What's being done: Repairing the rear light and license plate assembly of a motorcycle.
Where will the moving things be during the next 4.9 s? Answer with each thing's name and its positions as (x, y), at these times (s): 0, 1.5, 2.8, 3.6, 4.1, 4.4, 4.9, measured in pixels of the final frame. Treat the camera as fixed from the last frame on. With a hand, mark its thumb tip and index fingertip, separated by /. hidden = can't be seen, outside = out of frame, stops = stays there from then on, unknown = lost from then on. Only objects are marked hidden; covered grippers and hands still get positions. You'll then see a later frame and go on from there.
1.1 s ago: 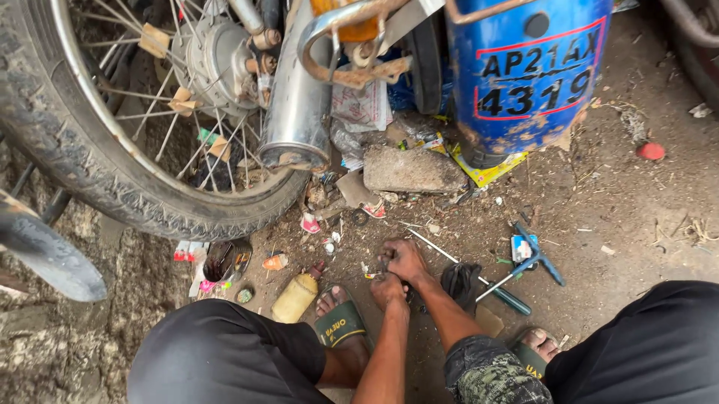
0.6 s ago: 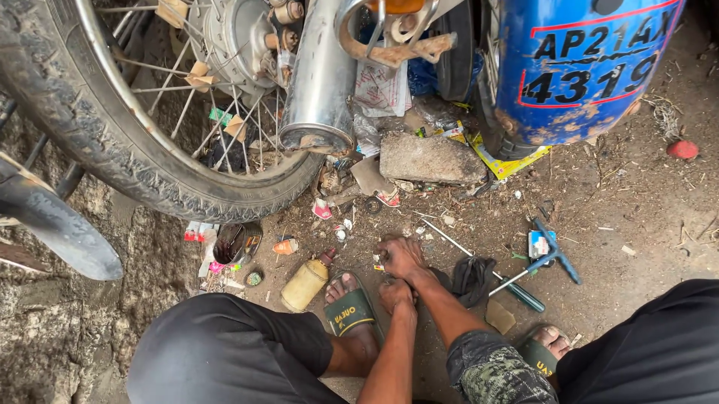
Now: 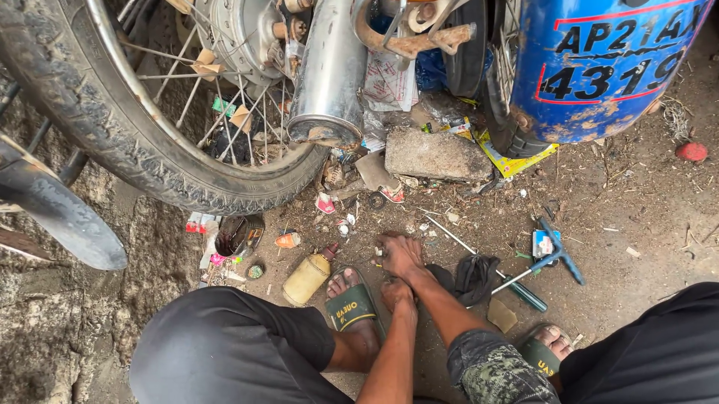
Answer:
small clear plastic case: hidden hidden hidden (502, 232) (473, 257) (461, 239) (462, 241)
small dark metal part: hidden (406, 266) (443, 275) (560, 265) hidden hidden hidden
left hand: (400, 275)/(400, 277) (412, 270)/(414, 270) (451, 270)/(449, 270) (473, 179)/(525, 182) (441, 194)/(502, 208) (423, 179)/(487, 191) (433, 207)/(494, 200)
right hand: (378, 262)/(379, 243) (405, 238)/(408, 235) (644, 298)/(643, 304) (580, 288)/(580, 275) (510, 295)/(524, 291) (499, 276)/(519, 272) (492, 257)/(512, 252)

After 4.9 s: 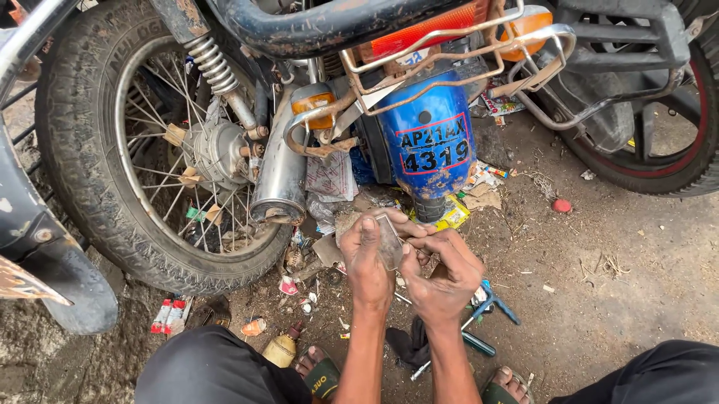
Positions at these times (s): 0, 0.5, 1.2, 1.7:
small clear plastic case: (389, 240) (382, 230) (403, 223) (402, 225)
left hand: (366, 222)/(399, 218) (357, 210)/(394, 198) (397, 221)/(428, 203) (388, 221)/(422, 207)
right hand: (408, 247)/(414, 240) (404, 238)/(408, 231) (421, 221)/(426, 214) (418, 224)/(423, 215)

